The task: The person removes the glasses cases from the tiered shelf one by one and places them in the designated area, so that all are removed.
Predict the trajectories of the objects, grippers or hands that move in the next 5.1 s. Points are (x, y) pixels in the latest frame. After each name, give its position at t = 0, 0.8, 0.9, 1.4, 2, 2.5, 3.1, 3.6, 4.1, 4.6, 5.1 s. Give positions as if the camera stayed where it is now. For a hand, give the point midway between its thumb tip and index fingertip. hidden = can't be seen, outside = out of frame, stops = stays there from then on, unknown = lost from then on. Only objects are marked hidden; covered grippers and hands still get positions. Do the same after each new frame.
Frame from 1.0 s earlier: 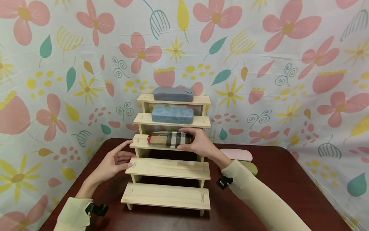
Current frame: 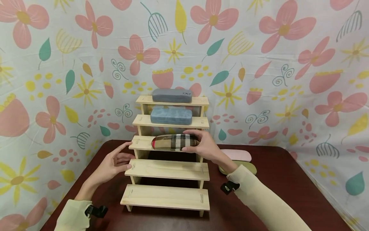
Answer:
plaid glasses case: (175, 142) (183, 143) (184, 143) (191, 143) (204, 144) (216, 146) (232, 152) (244, 159) (246, 169) (246, 179) (246, 181)
right hand: (188, 141) (197, 141) (198, 141) (205, 141) (219, 142) (231, 145) (249, 150) (261, 157) (262, 168) (262, 175) (261, 178)

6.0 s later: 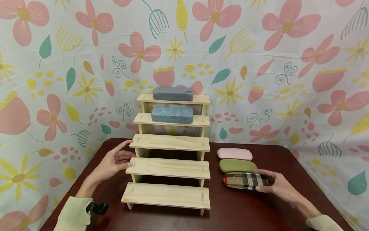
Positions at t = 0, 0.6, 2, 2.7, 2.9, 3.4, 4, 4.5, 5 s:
right hand: (260, 178) (259, 180) (260, 181) (261, 181) (261, 180) (261, 180) (263, 176) (248, 153) (224, 130)

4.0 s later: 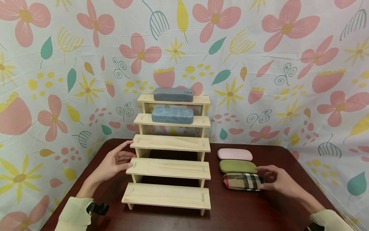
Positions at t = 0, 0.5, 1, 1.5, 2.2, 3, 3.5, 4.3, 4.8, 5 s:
light blue glasses case: (172, 115) (172, 115) (172, 115) (172, 115) (173, 114) (176, 117) (176, 116) (182, 118) (188, 119) (191, 119)
right hand: (263, 176) (248, 154) (224, 130) (209, 118) (192, 115) (192, 115) (190, 115) (196, 116) (203, 117) (206, 118)

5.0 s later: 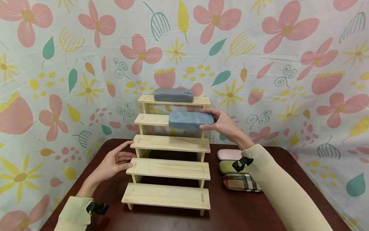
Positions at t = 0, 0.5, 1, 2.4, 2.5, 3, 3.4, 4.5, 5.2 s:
light blue glasses case: (191, 120) (202, 125) (216, 131) (250, 167) (252, 171) (254, 190) (255, 200) (253, 204) (252, 204)
right hand: (206, 119) (217, 123) (231, 130) (266, 166) (267, 170) (270, 186) (270, 195) (267, 199) (266, 200)

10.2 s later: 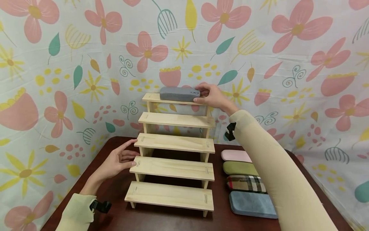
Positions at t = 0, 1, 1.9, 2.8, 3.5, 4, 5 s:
gray glasses case: (180, 94) (186, 96) (189, 97) (204, 103) (233, 120) (251, 140) (286, 169)
right hand: (200, 95) (200, 94) (203, 95) (218, 101) (248, 119) (266, 138) (299, 165)

